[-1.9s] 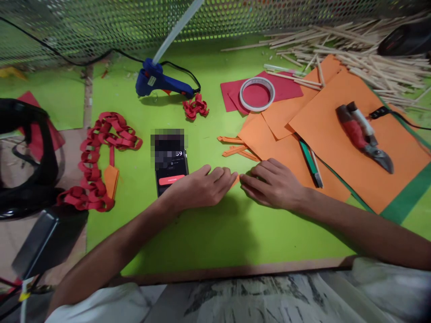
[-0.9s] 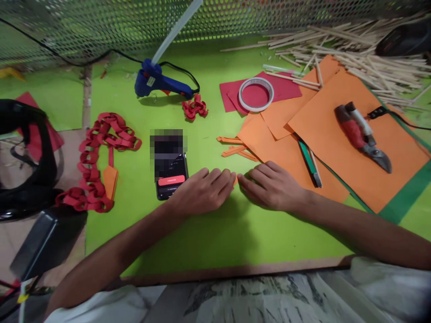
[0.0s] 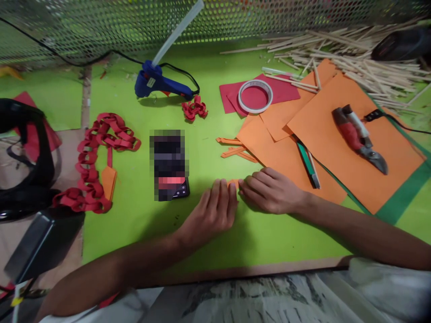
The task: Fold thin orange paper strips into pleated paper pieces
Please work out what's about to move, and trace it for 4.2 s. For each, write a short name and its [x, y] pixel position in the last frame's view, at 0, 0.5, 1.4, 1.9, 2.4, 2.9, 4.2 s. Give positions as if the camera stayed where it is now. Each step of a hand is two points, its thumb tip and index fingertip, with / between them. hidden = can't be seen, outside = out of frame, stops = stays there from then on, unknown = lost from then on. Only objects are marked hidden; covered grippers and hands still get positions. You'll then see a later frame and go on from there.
folded orange paper strip: [233, 184] [230, 189] [246, 189] [248, 194] stops
left hand: [232, 201]/[234, 185] [238, 215]/[232, 196] [238, 208]/[247, 193] [238, 209]/[245, 192] [233, 205]/[240, 188] stops
right hand: [243, 192]/[244, 188] [243, 195]/[250, 193] [247, 181]/[246, 174] [247, 180]/[244, 175] [247, 180]/[244, 174] [247, 179]/[243, 175] [247, 184]/[243, 177]

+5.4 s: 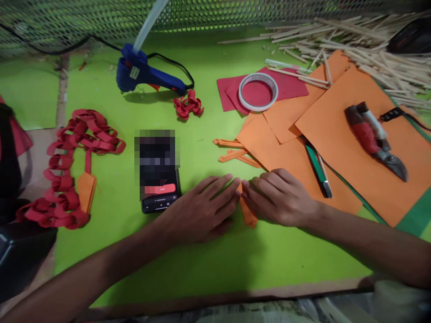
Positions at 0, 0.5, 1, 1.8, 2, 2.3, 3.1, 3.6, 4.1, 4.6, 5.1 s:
folded orange paper strip: [246, 206] [246, 206] [245, 207] [245, 207] [245, 207] [246, 207] [246, 207] [240, 209] [238, 212] [234, 211] [230, 209]
left hand: [232, 219]/[238, 195] [231, 219]/[237, 197] [232, 219]/[239, 195] [231, 219]/[238, 197] [231, 218]/[238, 197] [231, 217]/[237, 197] [233, 221]/[241, 192] [238, 204]/[237, 188] [237, 189]/[234, 186] stops
right hand: [249, 194]/[247, 189] [248, 194]/[246, 185] [247, 194]/[244, 183] [249, 193]/[247, 185] [249, 194]/[247, 187] [250, 194]/[247, 187] [249, 194]/[248, 189] [248, 201]/[250, 196] [246, 204]/[246, 199] [247, 200]/[245, 190] [251, 200]/[245, 191]

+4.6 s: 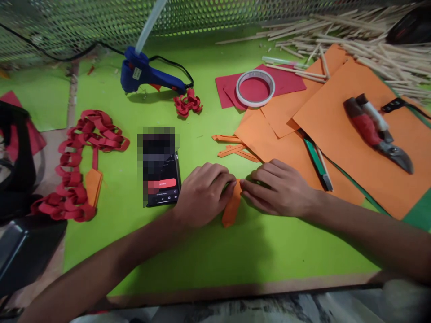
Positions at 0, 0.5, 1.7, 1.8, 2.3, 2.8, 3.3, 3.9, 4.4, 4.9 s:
left hand: [235, 183]/[233, 181] [234, 182]/[234, 179] [234, 198]/[240, 189] [233, 197]/[239, 188] [232, 196]/[237, 187] [234, 195]/[237, 183] stops
right hand: [246, 194]/[243, 184] [250, 193]/[244, 184] [250, 191]/[245, 184] [251, 192]/[246, 184] [249, 191]/[250, 186] stops

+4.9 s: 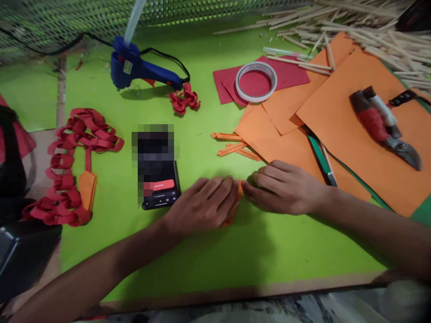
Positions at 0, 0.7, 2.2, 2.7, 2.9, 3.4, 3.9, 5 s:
folded orange paper strip: [235, 204] [234, 205] [235, 205] [235, 204] [234, 202] [234, 204] [234, 204] [238, 191]
left hand: [233, 197]/[238, 182] [233, 198]/[238, 181] [233, 203]/[236, 185] [234, 203]/[237, 182] [235, 204]/[231, 182] [236, 204]/[236, 181] [237, 204]/[238, 182] [230, 206]/[230, 197]

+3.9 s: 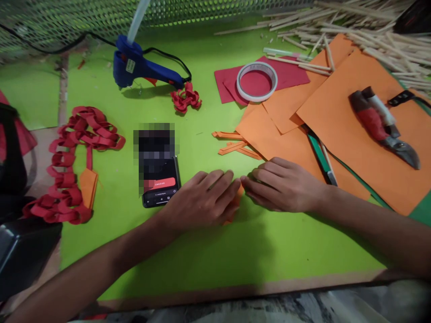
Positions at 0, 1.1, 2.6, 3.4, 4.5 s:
folded orange paper strip: [235, 202] [239, 189] [231, 188] [233, 185] [232, 183]
left hand: [237, 202]/[239, 181] [231, 204]/[231, 195] [219, 206]/[230, 198] [220, 199]/[231, 190] [221, 199]/[230, 189]
right hand: [249, 192]/[245, 182] [253, 185]/[260, 186] [256, 197]/[249, 194] [255, 193]/[246, 192] [250, 198]/[242, 193]

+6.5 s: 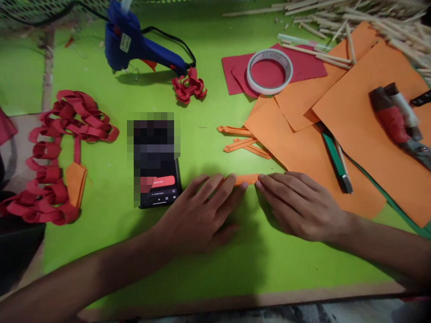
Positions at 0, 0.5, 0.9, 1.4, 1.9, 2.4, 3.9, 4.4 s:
left hand: [238, 223]/[243, 186] [239, 224]/[243, 186] [239, 226]/[239, 186] [233, 219]/[230, 187] [213, 194]/[226, 186] [216, 189]/[229, 181] [243, 228]/[252, 206] [252, 235]/[249, 197]

